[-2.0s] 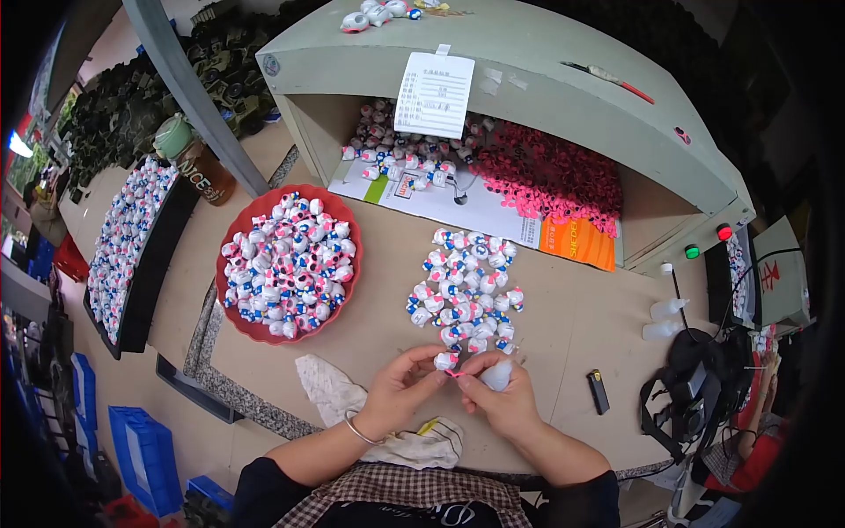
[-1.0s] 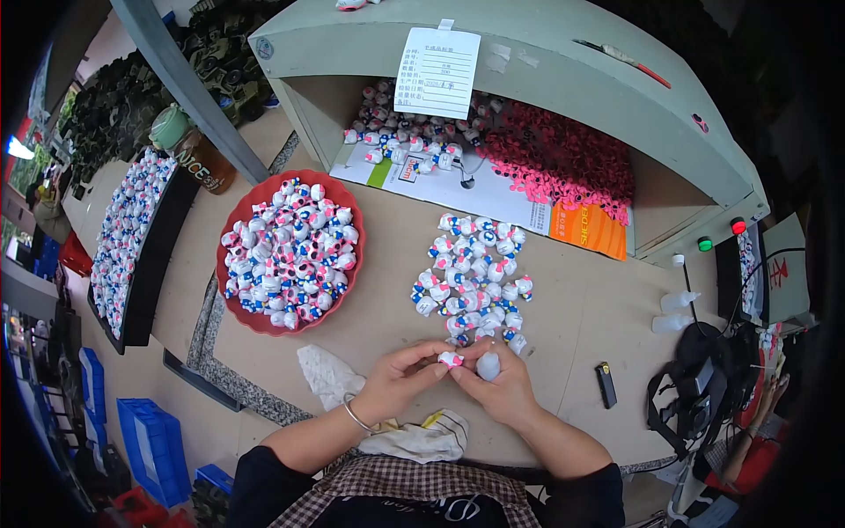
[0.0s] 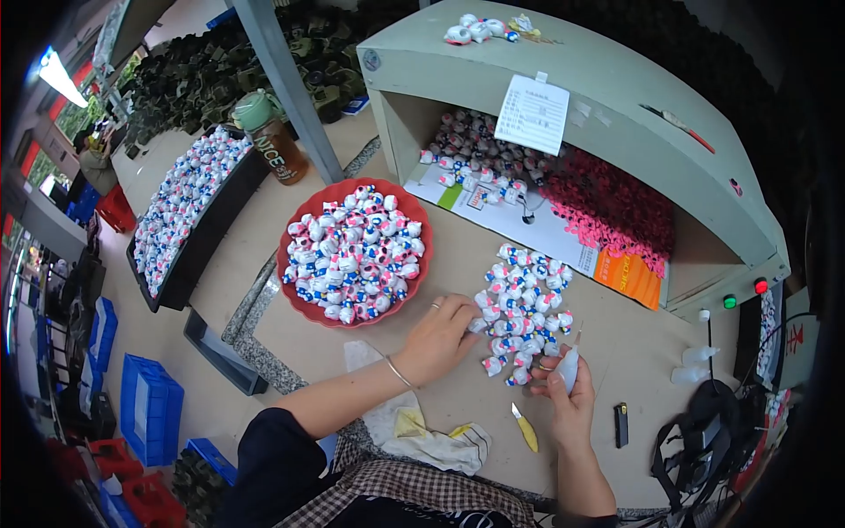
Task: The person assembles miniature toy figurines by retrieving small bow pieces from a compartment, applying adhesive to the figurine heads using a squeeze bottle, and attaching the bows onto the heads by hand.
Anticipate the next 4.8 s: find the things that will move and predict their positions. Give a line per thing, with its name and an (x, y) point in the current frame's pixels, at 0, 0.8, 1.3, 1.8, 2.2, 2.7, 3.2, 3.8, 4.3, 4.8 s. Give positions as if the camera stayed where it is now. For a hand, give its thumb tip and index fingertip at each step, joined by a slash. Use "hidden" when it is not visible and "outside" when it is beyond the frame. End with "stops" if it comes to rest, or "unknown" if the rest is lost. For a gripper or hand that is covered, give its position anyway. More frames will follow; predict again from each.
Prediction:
translucent glue squeeze bottle: (568, 370) (582, 394) (551, 395) (548, 391) (550, 391) (550, 394) (548, 393) (544, 392) (557, 392) (593, 253)
small white toy figurine: (478, 325) (494, 362) stops
left hand: (470, 336)/(478, 315) (489, 374)/(501, 349) (480, 372)/(492, 349) stops
right hand: (556, 373)/(561, 351) (581, 402)/(585, 386) (547, 399)/(557, 385) (542, 395)/(554, 380) (542, 394)/(555, 382) (542, 397)/(553, 387) (544, 395)/(553, 385) (535, 397)/(548, 386) (550, 394)/(560, 382) (583, 256)/(585, 252)

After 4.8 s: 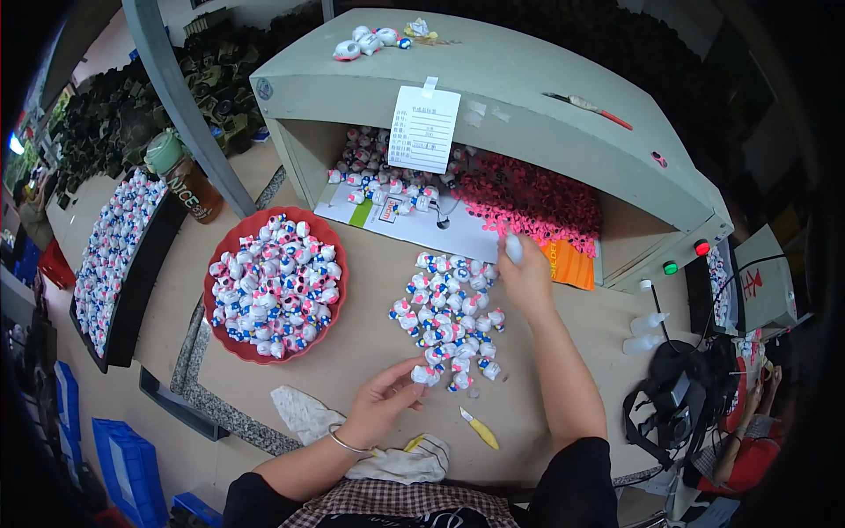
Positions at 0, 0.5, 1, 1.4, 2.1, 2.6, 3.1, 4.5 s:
translucent glue squeeze bottle: (514, 248) (506, 276) (557, 313) (491, 260) (481, 390) (478, 397) (470, 388) (516, 367)
tiny pink bow: hidden hidden hidden hidden (448, 381) (434, 392) (438, 384) hidden
left hand: (418, 389)/(424, 361) (417, 389)/(423, 361) (418, 390)/(422, 360) (415, 385)/(419, 357) (424, 399)/(431, 371) (425, 398)/(430, 369) (423, 398)/(433, 372) (400, 324)/(411, 306)
right hand: (503, 252)/(506, 248) (515, 282)/(510, 270) (539, 310)/(540, 306) (497, 267)/(491, 253) (456, 386)/(457, 374) (445, 397)/(447, 391) (440, 394)/(442, 381) (504, 376)/(509, 347)

